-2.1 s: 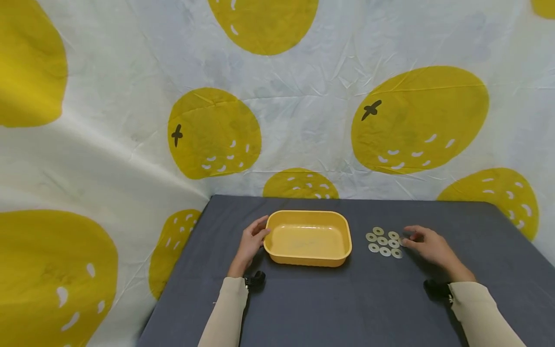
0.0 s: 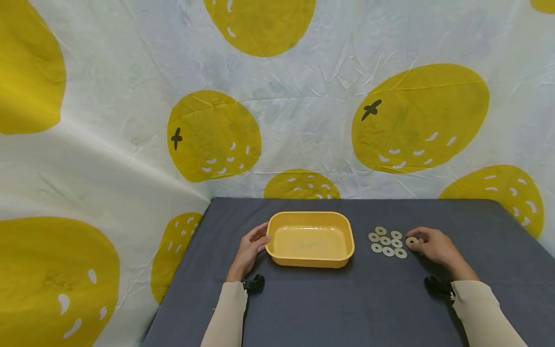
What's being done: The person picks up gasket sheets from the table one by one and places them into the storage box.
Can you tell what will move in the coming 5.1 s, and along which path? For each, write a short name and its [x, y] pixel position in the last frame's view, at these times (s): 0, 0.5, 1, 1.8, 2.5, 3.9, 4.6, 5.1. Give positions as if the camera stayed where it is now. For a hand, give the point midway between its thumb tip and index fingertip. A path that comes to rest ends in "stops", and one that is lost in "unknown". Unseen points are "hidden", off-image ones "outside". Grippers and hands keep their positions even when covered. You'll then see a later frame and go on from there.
round metal washer gasket: [412, 242] [407, 238] [397, 230] [379, 223] [358, 219] [331, 220] [312, 221] [299, 223]
right hand: [416, 241] [412, 237] [402, 232] [382, 225] [363, 221] [336, 222] [317, 223] [304, 225]

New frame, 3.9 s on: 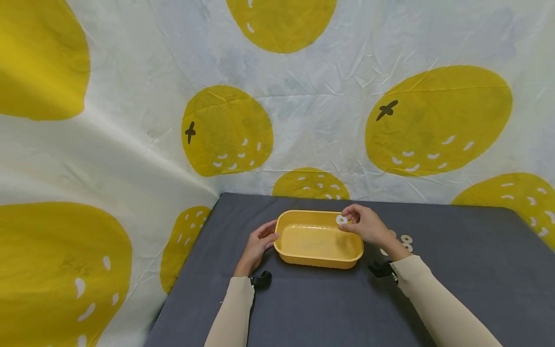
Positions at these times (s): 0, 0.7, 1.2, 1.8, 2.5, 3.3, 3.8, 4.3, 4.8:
round metal washer gasket: [342, 220] [322, 220] [309, 221] [299, 224] [293, 225] [292, 227] [292, 228] [294, 232] [295, 234]
right hand: [347, 222] [327, 223] [313, 224] [303, 227] stops

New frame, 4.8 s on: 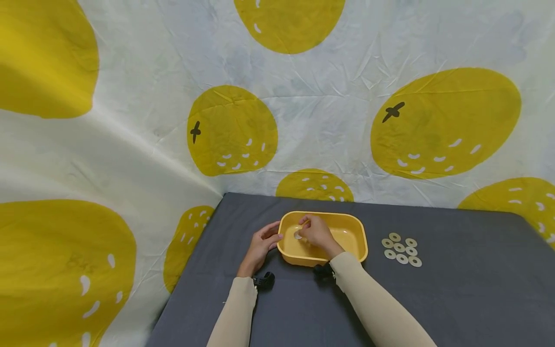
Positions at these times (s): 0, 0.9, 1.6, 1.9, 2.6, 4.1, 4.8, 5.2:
right hand: [304, 230] [380, 223] [420, 235] [422, 239] [421, 242] [422, 243] [423, 238] [419, 236]

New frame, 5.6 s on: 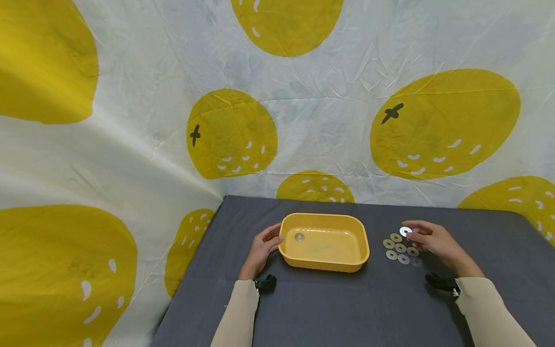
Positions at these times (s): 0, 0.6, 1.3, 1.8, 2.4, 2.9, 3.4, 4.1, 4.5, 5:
round metal washer gasket: [406, 231] [392, 230] [374, 226] [364, 223] [353, 222] [340, 219] [329, 219] [316, 223] [311, 223] [308, 224]
right hand: [411, 230] [397, 228] [379, 226] [370, 224] [358, 224] [346, 220] [335, 219] [322, 222] [318, 222] [313, 225]

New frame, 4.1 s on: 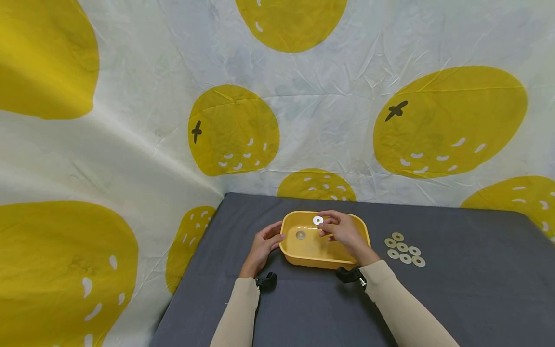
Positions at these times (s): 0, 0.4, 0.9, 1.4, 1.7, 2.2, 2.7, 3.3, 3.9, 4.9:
round metal washer gasket: [318, 221] [314, 221] [310, 222] [309, 224] [310, 226] [311, 229] [309, 235] stops
right hand: [325, 220] [320, 221] [315, 223] [315, 226] [316, 226] [317, 230] [320, 231] [331, 213] [390, 223] [429, 260]

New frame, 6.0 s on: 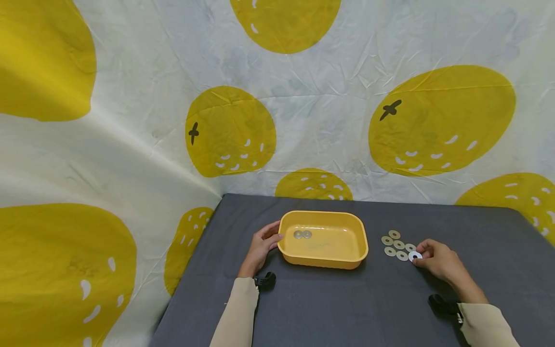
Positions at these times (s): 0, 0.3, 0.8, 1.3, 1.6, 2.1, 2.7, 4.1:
round metal washer gasket: [415, 256] [415, 256] [412, 250] [403, 244] [396, 241] [388, 237] [377, 230] [347, 227]
right hand: [423, 257] [421, 256] [417, 251] [408, 246] [401, 244] [391, 240] [380, 233] [351, 230]

